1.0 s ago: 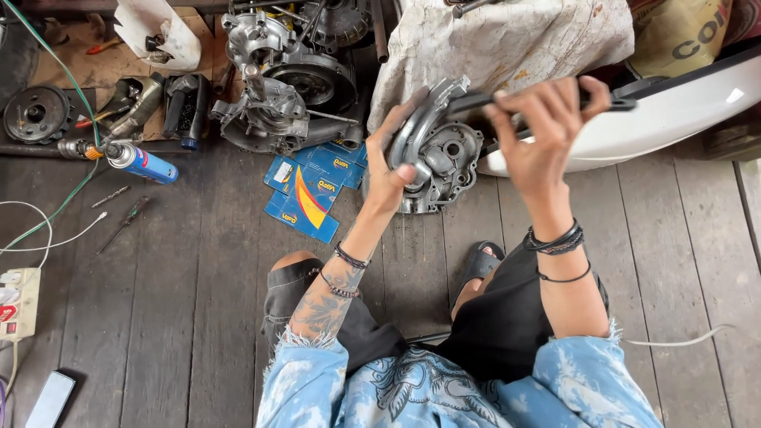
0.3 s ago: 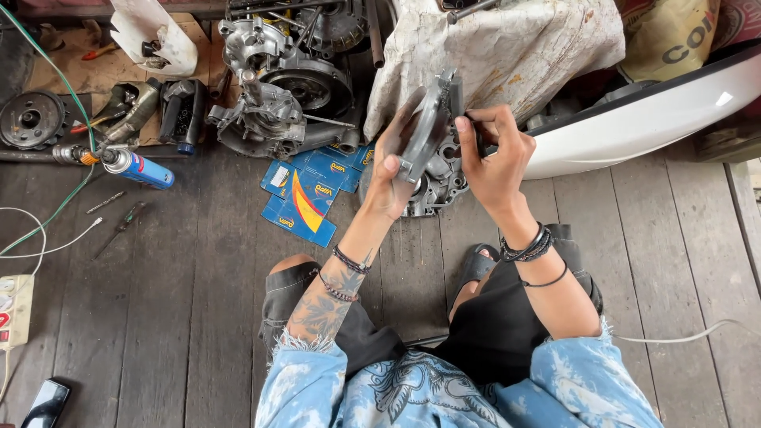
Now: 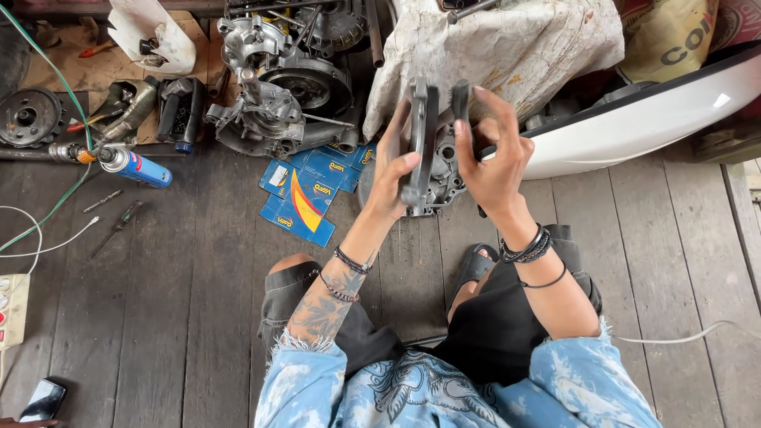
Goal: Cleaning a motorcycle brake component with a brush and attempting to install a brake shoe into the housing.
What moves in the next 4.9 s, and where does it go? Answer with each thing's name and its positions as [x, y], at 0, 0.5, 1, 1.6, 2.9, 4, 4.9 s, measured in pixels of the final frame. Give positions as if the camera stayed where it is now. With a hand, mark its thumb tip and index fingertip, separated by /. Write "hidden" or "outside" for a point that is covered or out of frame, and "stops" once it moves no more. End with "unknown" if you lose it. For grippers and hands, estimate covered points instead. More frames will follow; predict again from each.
curved metal brake shoe: [422, 140] [414, 150] [418, 153] [408, 151] [407, 130] [409, 129] [421, 127]
black-handled brush: [465, 131] [446, 149] [443, 149] [438, 157] [484, 119] [491, 117] [495, 118]
left hand: [414, 153]/[415, 88] [398, 125]/[399, 101] [411, 124]/[406, 101] [403, 122]/[400, 100] [411, 118]/[418, 110] [409, 127]/[423, 111] [409, 136]/[423, 112]
right hand: [462, 117]/[472, 92] [447, 131]/[454, 100] [431, 137]/[432, 105] [427, 140]/[423, 116] [458, 125]/[459, 119] [443, 136]/[460, 121] [451, 136]/[471, 122]

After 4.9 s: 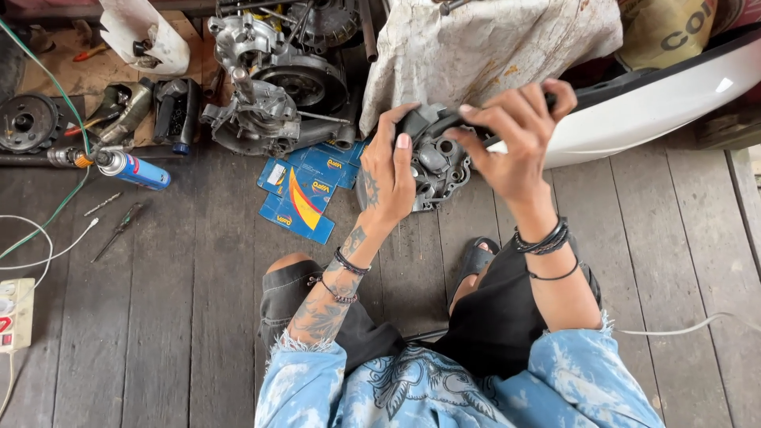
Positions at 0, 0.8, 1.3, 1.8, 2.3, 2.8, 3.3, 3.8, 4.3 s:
curved metal brake shoe: [414, 124] [399, 140] [386, 143] [377, 145] [408, 167] [450, 194] [419, 161] [458, 142] [454, 163]
black-handled brush: [487, 113] [499, 115] [456, 172] [464, 139] [470, 168] [481, 154] [453, 150] hidden hidden
left hand: [401, 133]/[416, 108] [380, 114]/[403, 91] [369, 108]/[400, 99] [352, 103]/[377, 116] [399, 158]/[388, 154] [427, 207]/[423, 184] [427, 173]/[426, 167] [429, 182]/[413, 156] [431, 194]/[428, 166]
right hand: [444, 132]/[464, 117] [467, 123]/[480, 107] [424, 188]/[432, 186] [441, 166]/[442, 140] [436, 162]/[455, 175] [458, 162]/[480, 171] [430, 158]/[433, 152] [448, 153]/[478, 148] [448, 178]/[459, 187]

